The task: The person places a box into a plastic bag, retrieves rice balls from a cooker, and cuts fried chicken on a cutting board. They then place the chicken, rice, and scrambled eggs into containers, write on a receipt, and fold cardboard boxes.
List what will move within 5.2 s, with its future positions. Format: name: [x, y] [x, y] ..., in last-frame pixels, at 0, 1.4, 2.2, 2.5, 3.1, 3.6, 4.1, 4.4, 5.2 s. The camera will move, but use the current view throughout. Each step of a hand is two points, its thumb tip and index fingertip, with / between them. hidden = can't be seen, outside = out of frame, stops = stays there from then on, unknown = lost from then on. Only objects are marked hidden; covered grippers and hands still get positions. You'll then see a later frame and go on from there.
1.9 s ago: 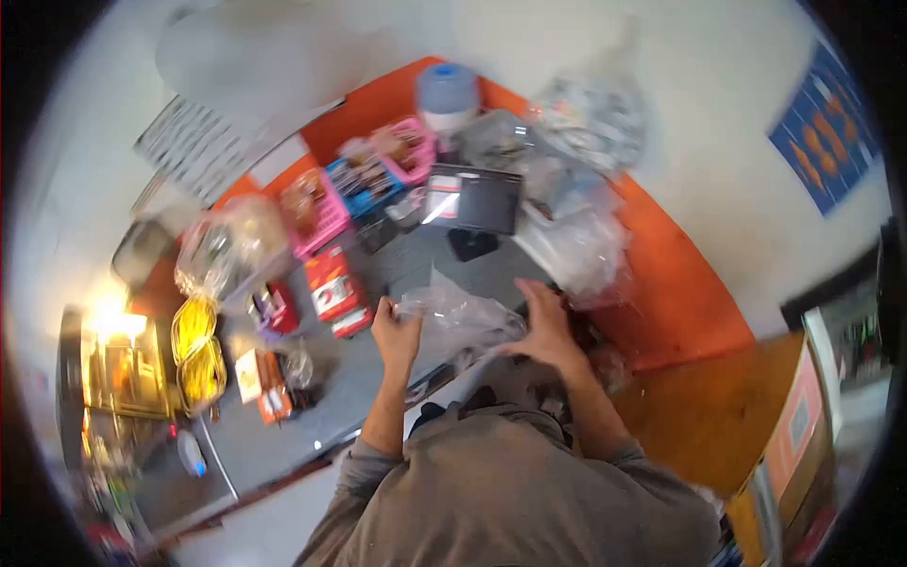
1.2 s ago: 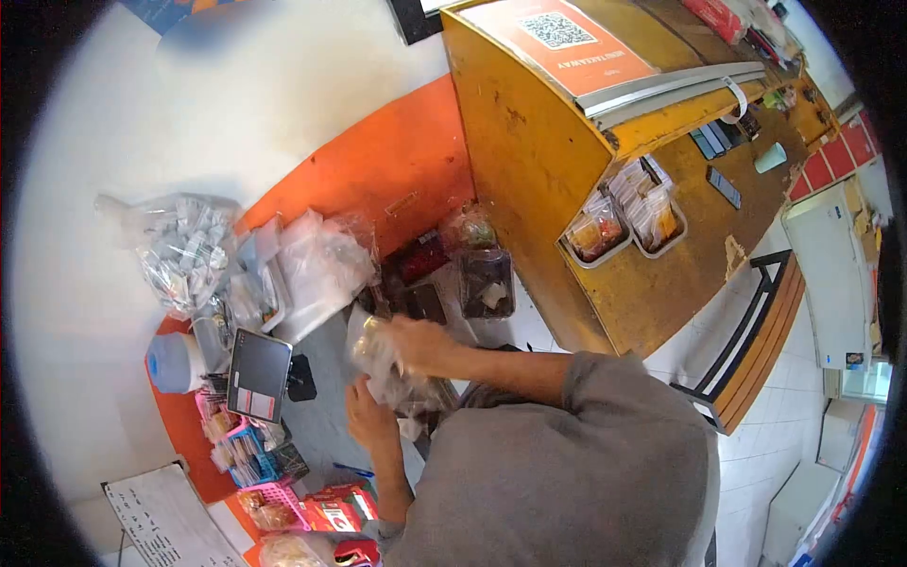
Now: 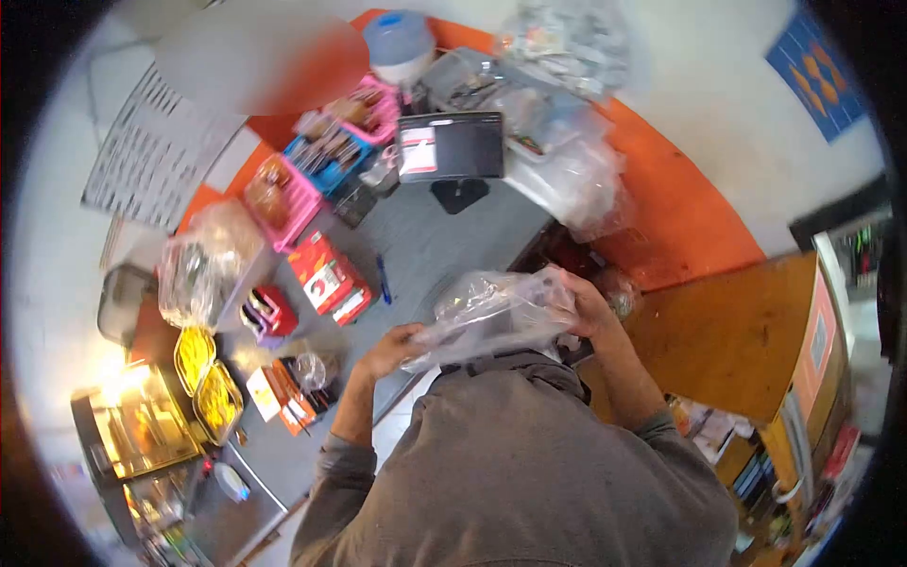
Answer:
clear plastic carrier bag: [489, 315] [432, 255] [403, 231] [403, 231] [421, 313] [414, 304] [425, 268] [413, 267] [398, 281]
stack of red takeaway boxes: [329, 278] [329, 278] [332, 287] [363, 255] [433, 264] [428, 264] [420, 259] [416, 256] [400, 281]
left hand: [426, 343]/[427, 338] [446, 309]/[434, 274] [310, 291]/[322, 287] [304, 274]/[303, 261] [408, 308]/[410, 307] [398, 300]/[414, 307] [377, 288]/[386, 288] [367, 309]/[380, 316] [337, 303]/[340, 285]
right hand: [564, 270]/[553, 273] [477, 268]/[433, 240] [324, 263]/[338, 268] [366, 232]/[365, 226] [444, 253]/[445, 246] [428, 255]/[436, 243] [429, 206]/[441, 206] [411, 201]/[416, 187] [398, 220]/[397, 218]

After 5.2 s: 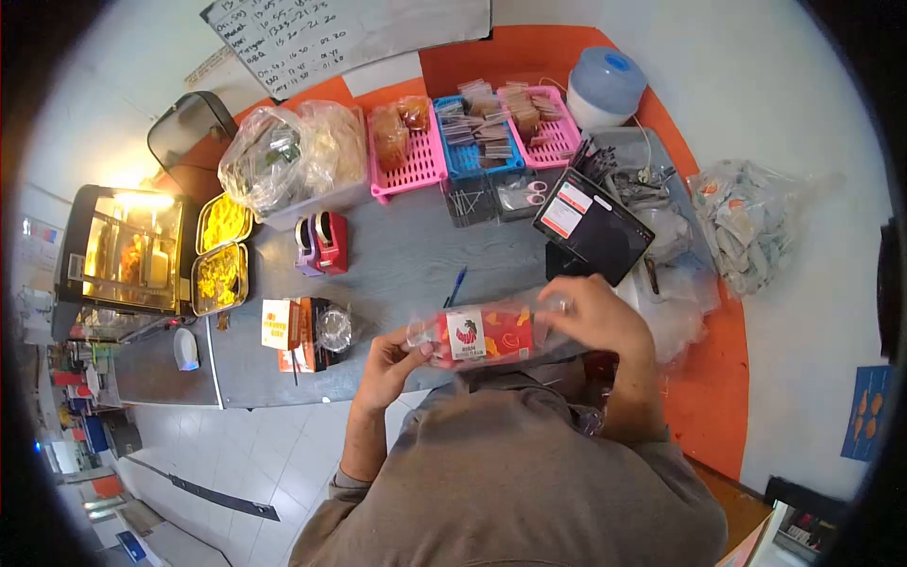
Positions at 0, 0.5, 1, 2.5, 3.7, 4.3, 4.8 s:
clear plastic carrier bag: [479, 332] [480, 323] [485, 319] [485, 319] [485, 319] [471, 309] [466, 318]
small clear plastic glove: hidden hidden [519, 181] [451, 207] [523, 246] [428, 325] hidden
bunch of clear plastic gloves: [514, 196] [512, 189] [520, 182] [573, 146] hidden [514, 196] [514, 196]
left hand: [430, 347]/[439, 325] [421, 358]/[420, 335] [421, 315]/[399, 294] [459, 193]/[460, 177] [490, 319]/[460, 267] [416, 356]/[416, 356] [421, 385]/[412, 362]
right hand: [541, 323]/[538, 314] [503, 170]/[508, 171] [542, 136]/[536, 140] [580, 153]/[575, 147] [545, 252]/[543, 230] [417, 331]/[421, 326] [432, 372]/[434, 370]

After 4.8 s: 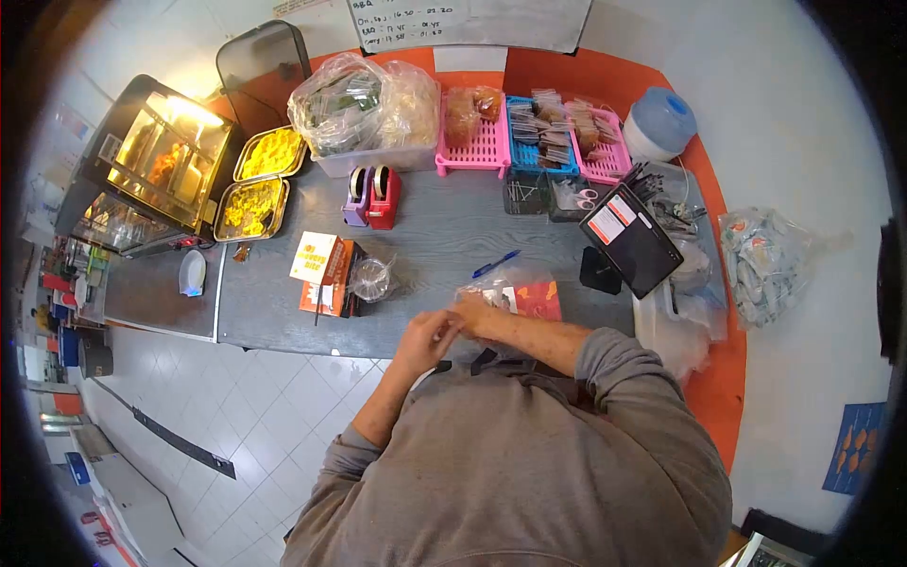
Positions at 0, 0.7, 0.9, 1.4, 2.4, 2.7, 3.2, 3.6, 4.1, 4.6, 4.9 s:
clear plastic carrier bag: [507, 293] [505, 292] [507, 296] [539, 294] [532, 307] [560, 320] [627, 263] [514, 263] [447, 307] [456, 308] [466, 312]
stack of red takeaway boxes: [522, 301] [522, 301] [522, 301] [515, 303] [554, 311] [575, 322] [645, 269] [534, 269] [455, 303] [460, 303] [472, 298]
thin white cable tie: hidden hidden hidden hidden hidden hidden hidden hidden hidden [524, 182] [472, 280]
left hand: [461, 342]/[457, 318] [452, 328]/[448, 323] [454, 331]/[452, 324] [486, 329]/[489, 325] [526, 314]/[533, 277] [529, 291]/[537, 264] [602, 192]/[610, 189] [507, 270]/[531, 235] [443, 301]/[436, 306] [446, 331]/[445, 317] [444, 310]/[450, 299]
right hand: [464, 339]/[465, 338] [435, 317]/[435, 308] [464, 327]/[459, 319] [514, 308]/[503, 286] [506, 291]/[523, 281] [507, 327]/[525, 302] [637, 292]/[657, 276] [523, 297]/[513, 280] [522, 189]/[522, 187] [525, 187]/[527, 188] [477, 307]/[475, 309]

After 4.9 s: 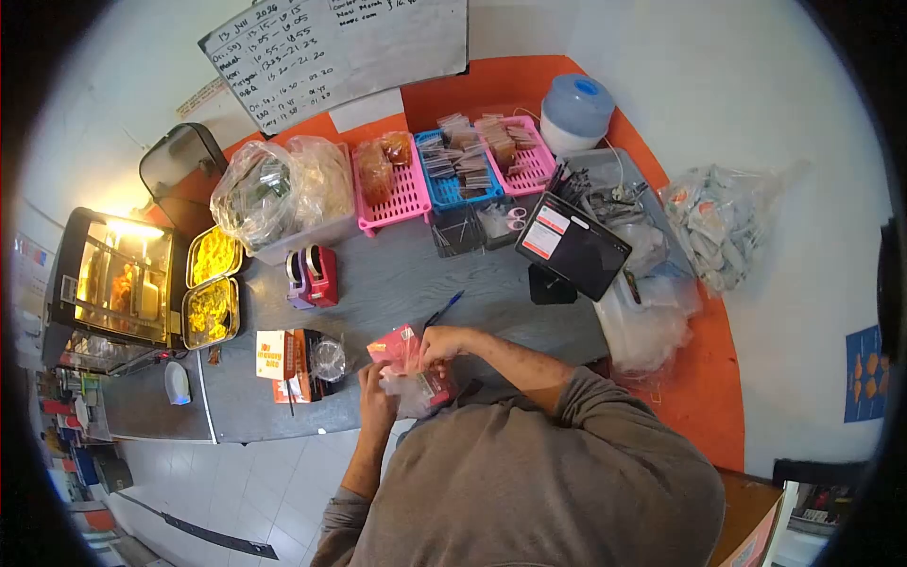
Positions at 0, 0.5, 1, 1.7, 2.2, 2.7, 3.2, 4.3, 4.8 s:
clear plastic carrier bag: [411, 380] [401, 377] [400, 377] [396, 377] [432, 381] [501, 336] stops
stack of red takeaway boxes: [411, 367] [405, 367] [406, 369] [403, 361] [446, 380] [501, 339] [505, 326] stops
thin white cable tie: [412, 344] [405, 354] [406, 363] [406, 359] hidden hidden hidden hidden hidden
long printed receipt: outside outside outside outside outside outside outside [244, 399] [248, 360]
left hand: [392, 382]/[393, 372] [401, 378]/[404, 382] [400, 375]/[405, 379] [398, 379]/[399, 380] [430, 382]/[433, 378] [511, 341]/[501, 332] [568, 434]/[569, 411] [220, 381]/[246, 370] [235, 340]/[253, 331]
right hand: [424, 369]/[423, 371] [406, 378]/[406, 376] [409, 369]/[408, 371] [414, 374]/[420, 371] [450, 377]/[456, 368] outside outside [325, 282]/[330, 284] [333, 298]/[339, 297]

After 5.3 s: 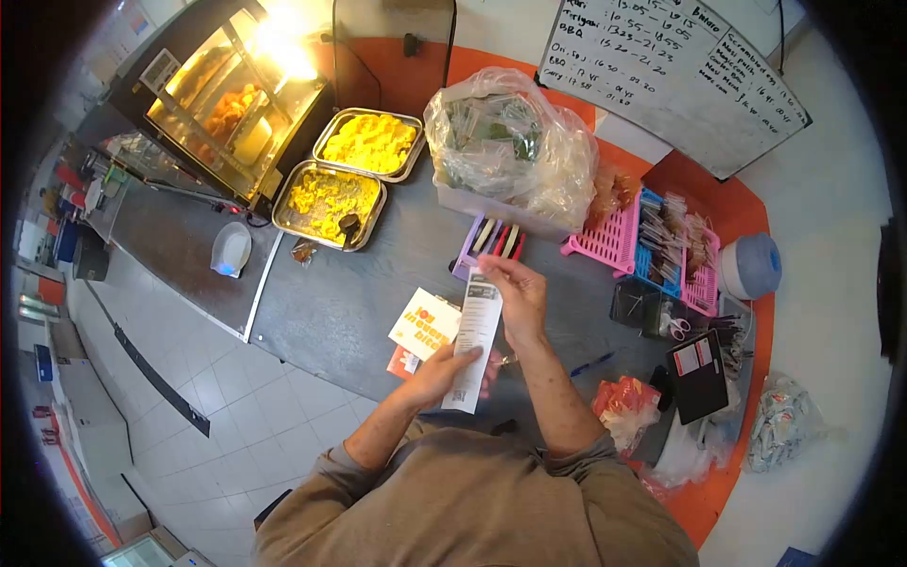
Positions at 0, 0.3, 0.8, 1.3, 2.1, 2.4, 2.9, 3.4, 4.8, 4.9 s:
clear plastic carrier bag: [625, 411] [625, 411] [625, 411] [625, 411] [607, 407] [604, 457] outside hidden hidden hidden
stack of red takeaway boxes: [626, 405] [626, 405] [626, 405] [626, 405] [609, 407] [607, 455] hidden hidden hidden hidden
long printed receipt: [473, 340] [420, 330] [377, 314] [573, 351] [638, 421] [633, 479] hidden hidden hidden hidden
left hand: [479, 349]/[495, 357] [429, 345]/[450, 355] [391, 317]/[419, 310] [537, 316]/[556, 310] [624, 363]/[615, 369] [622, 413]/[615, 422] outside outside [621, 366]/[615, 348] [612, 374]/[607, 355]
right hand: [486, 268]/[477, 267] [504, 272]/[499, 281] [505, 303]/[509, 304] [581, 392]/[581, 398] [612, 453]/[608, 452] [625, 489]/[618, 469] outside unknown

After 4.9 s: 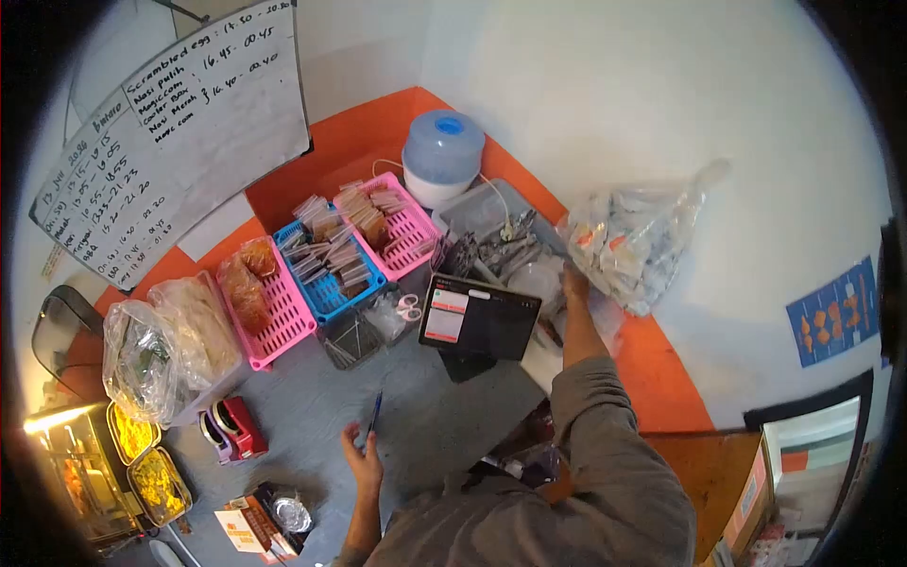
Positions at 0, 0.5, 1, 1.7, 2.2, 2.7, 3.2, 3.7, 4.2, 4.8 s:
translucent plastic packaging bag: hidden hidden [570, 293] [599, 349] [437, 455] [377, 470] [579, 346] [600, 371] hidden hidden
small white paper slip: hidden hidden hidden hidden [453, 418] [351, 345] [351, 345] [351, 345] [335, 340] [340, 359]
large clear bag of sachets: [631, 244] [617, 256] [625, 253] [635, 254] [635, 254] [635, 254] [635, 254] [635, 254] [635, 254] hidden
left hand: [372, 434]/[355, 425] [445, 375]/[435, 364] [561, 319]/[552, 298] [571, 370]/[571, 356] [422, 475]/[418, 464] [372, 498]/[369, 487] [445, 422]/[446, 409] [408, 482]/[407, 472] [419, 558]/[416, 549] [416, 566]/[411, 559]
right hand: [565, 263]/[576, 253] [572, 266]/[580, 257] [592, 266]/[589, 259] [622, 351]/[615, 346] [472, 450]/[462, 436] [388, 405]/[374, 367] [585, 334]/[586, 322] [516, 337]/[517, 322] [328, 344]/[327, 336] [315, 354]/[316, 344]

